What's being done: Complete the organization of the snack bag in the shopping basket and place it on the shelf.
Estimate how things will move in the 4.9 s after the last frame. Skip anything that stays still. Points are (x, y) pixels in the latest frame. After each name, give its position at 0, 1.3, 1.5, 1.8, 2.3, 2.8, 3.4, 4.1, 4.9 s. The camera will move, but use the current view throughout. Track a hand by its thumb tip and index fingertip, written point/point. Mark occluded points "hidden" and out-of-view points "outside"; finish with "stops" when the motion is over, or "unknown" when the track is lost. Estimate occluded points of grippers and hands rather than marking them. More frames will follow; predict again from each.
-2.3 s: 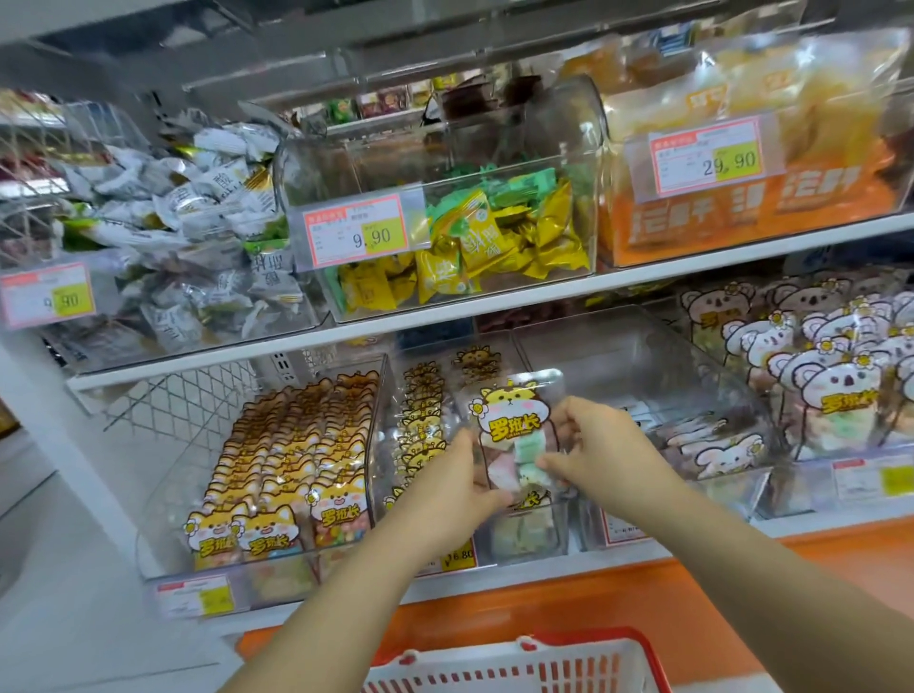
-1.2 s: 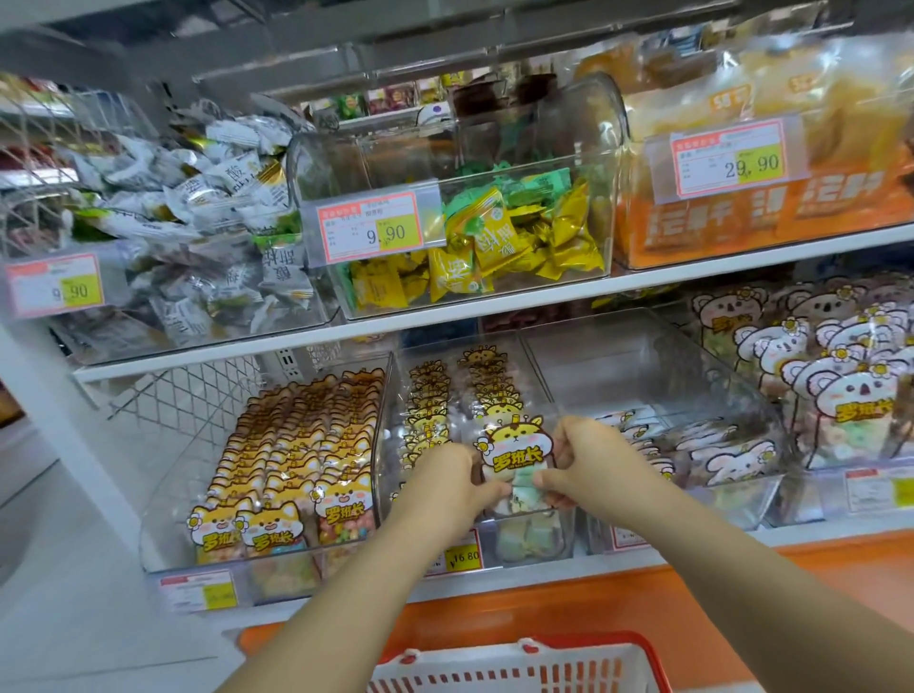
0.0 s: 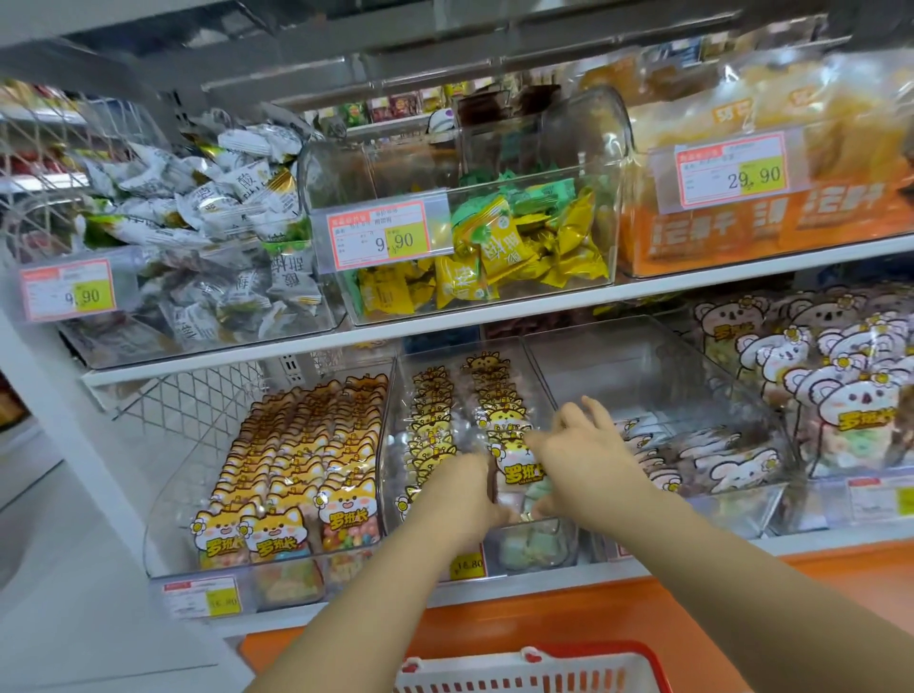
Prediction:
clear candy bag with yellow tiger header: (520, 476) (518, 500) (521, 502) (523, 495) (521, 497) (523, 503) (528, 487) (533, 495) (534, 501)
left hand: (515, 513)/(487, 501) (519, 514)/(491, 512) (514, 511)/(495, 509) (512, 501)/(492, 480) (512, 500)/(497, 501) (500, 509)/(500, 511) (515, 504)/(509, 479) (515, 514)/(515, 508) (501, 553)/(495, 520)
right hand: (531, 507)/(539, 456) (552, 476)/(557, 488) (551, 478)/(551, 486) (535, 465)/(531, 452) (561, 465)/(553, 477) (547, 483)/(542, 490) (536, 467)/(541, 450) (537, 462)/(539, 463) (585, 485)/(547, 486)

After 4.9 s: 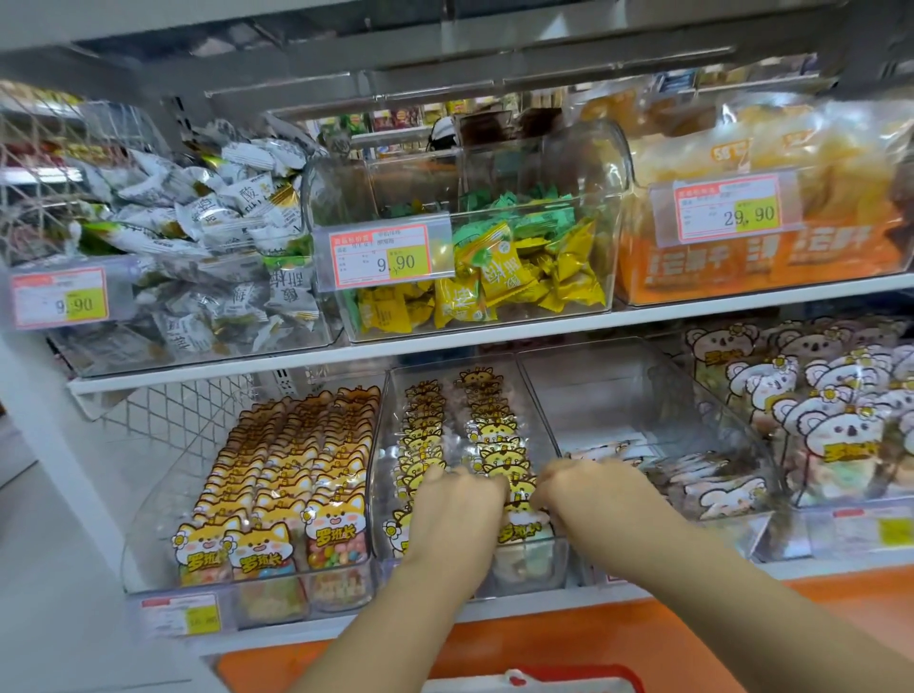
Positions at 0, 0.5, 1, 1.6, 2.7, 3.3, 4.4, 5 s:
white bear bags of green candy: (614, 454) (614, 454) (614, 454) (614, 454) (614, 454) (614, 454) (587, 457) (597, 475)
white bear bags of mixed candy: (717, 489) (717, 489) (717, 489) (717, 489) (717, 489) (717, 489) (642, 451) (645, 459)
left hand: (490, 574)/(484, 541) (472, 560)/(474, 550) (475, 584)/(463, 538) (253, 601)/(280, 562) (290, 569)/(275, 544) (622, 577)/(646, 530) (588, 506)/(609, 453) (587, 484)/(598, 482)
right hand: (575, 508)/(538, 507) (524, 566)/(508, 542) (518, 589)/(502, 546) (341, 581)/(324, 569) (277, 608)/(266, 599) (752, 559)/(738, 532) (663, 509)/(621, 447) (664, 504)/(627, 484)

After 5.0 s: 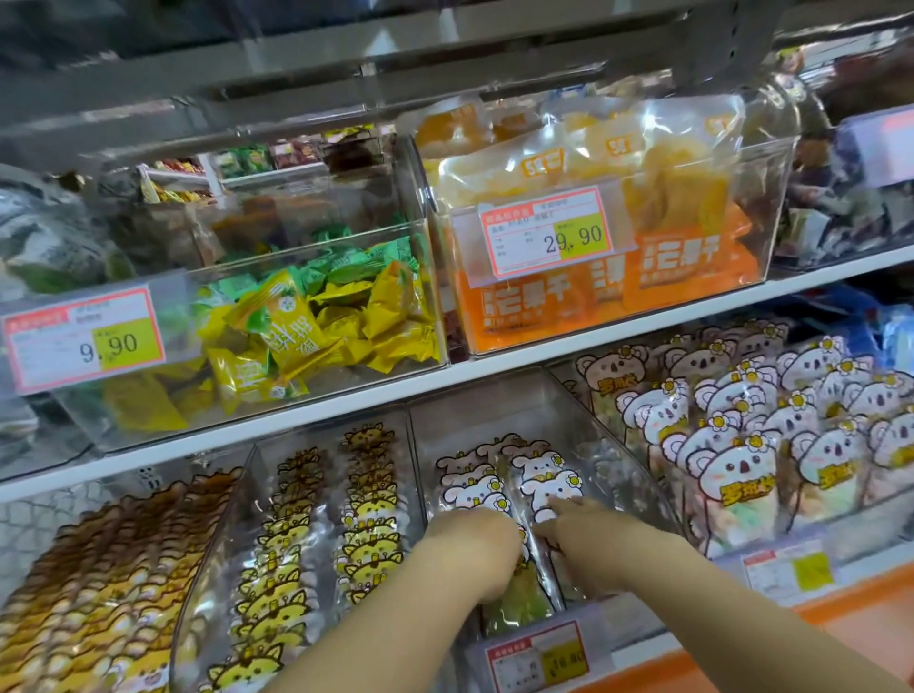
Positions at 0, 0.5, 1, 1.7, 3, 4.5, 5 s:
white bear bags of green candy: (497, 543) (500, 564) (498, 567) (506, 562) (502, 568) (506, 562) (497, 557)
white bear bags of mixed candy: (556, 507) (565, 532) (559, 530) (558, 485) stops
left hand: (488, 555)/(506, 545) (479, 436)/(494, 451) (485, 414)/(491, 437) (498, 440)/(492, 451) (480, 505)/(473, 490) (449, 482)/(450, 484) unknown
right hand: (580, 559)/(543, 536) (560, 497)/(554, 495) (549, 484)/(543, 461) (556, 539)/(532, 529) (517, 544)/(512, 547) (518, 592)/(479, 508) (518, 582)/(479, 516)

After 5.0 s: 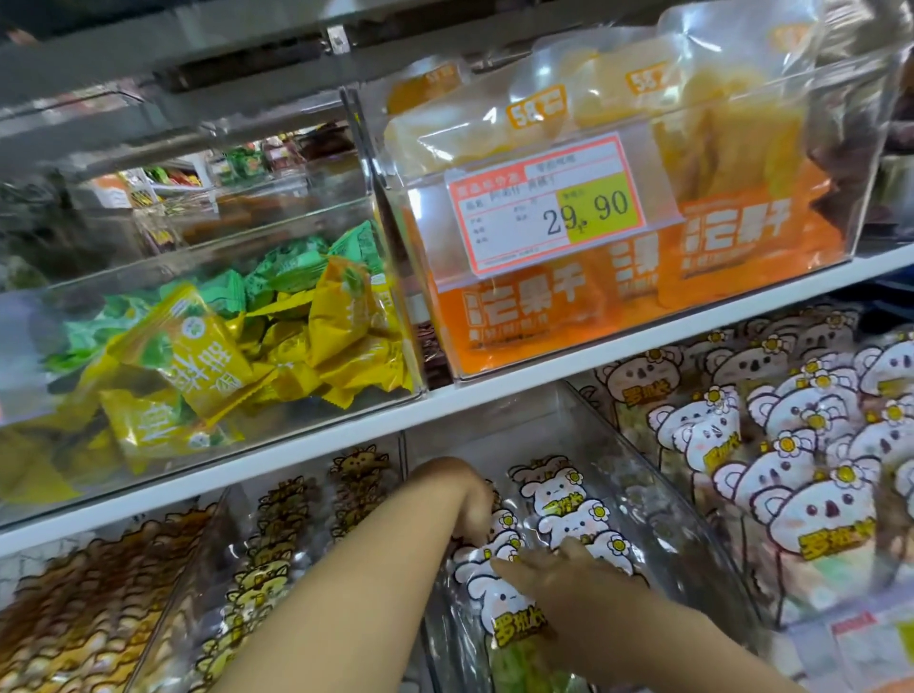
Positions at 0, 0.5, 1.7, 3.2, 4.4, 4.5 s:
white bear bags of green candy: (511, 607) (522, 635) (504, 581) hidden hidden hidden
white bear bags of mixed candy: (583, 529) (573, 525) (596, 568) hidden hidden hidden
right hand: (538, 636)/(489, 553) (600, 588)/(566, 580) (594, 629)/(592, 612) outside outside outside

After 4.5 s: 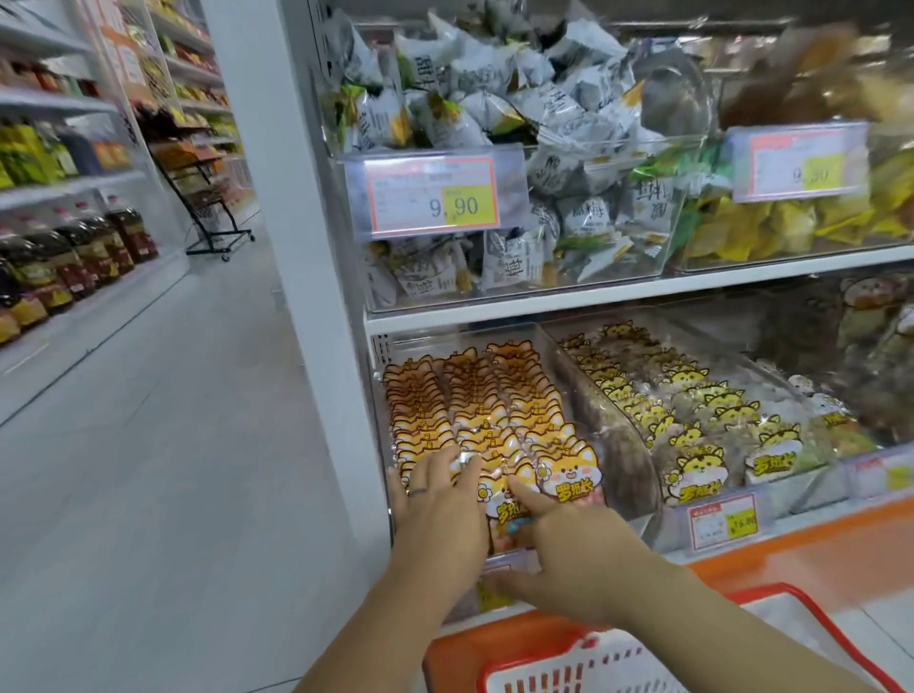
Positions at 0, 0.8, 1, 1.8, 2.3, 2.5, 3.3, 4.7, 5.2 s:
left hand: (477, 493)/(477, 440) (515, 420)/(505, 385) (515, 422)/(497, 386) (520, 384)/(490, 352) (527, 393)/(495, 355) (517, 390)/(482, 356) (479, 566)/(494, 508) (651, 408)/(653, 377) (612, 423)/(622, 428)
right hand: (478, 584)/(507, 548) (535, 492)/(533, 431) (538, 487)/(542, 426) (533, 484)/(533, 425) (542, 501)/(528, 432) (531, 507)/(517, 448) (529, 544)/(517, 544) (710, 419)/(677, 406) (658, 442)/(647, 443)

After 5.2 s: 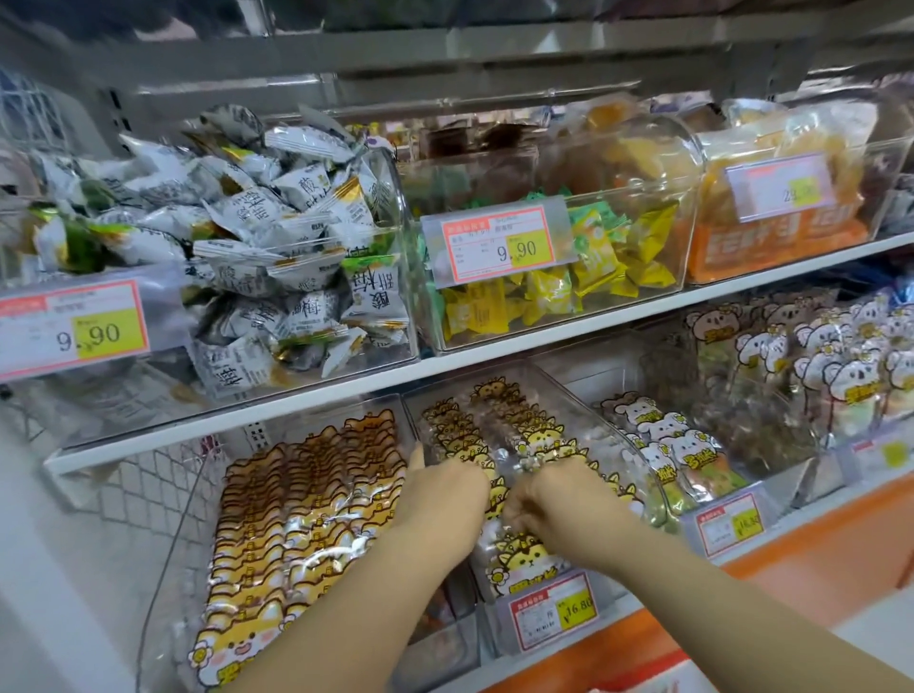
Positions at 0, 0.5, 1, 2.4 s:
left hand: (458, 502)/(475, 503) (543, 492)/(513, 444) (526, 502)/(504, 458) (859, 255)/(844, 298)
right hand: (510, 516)/(502, 518) (534, 471)/(514, 448) (550, 463)/(547, 471) outside/(842, 339)

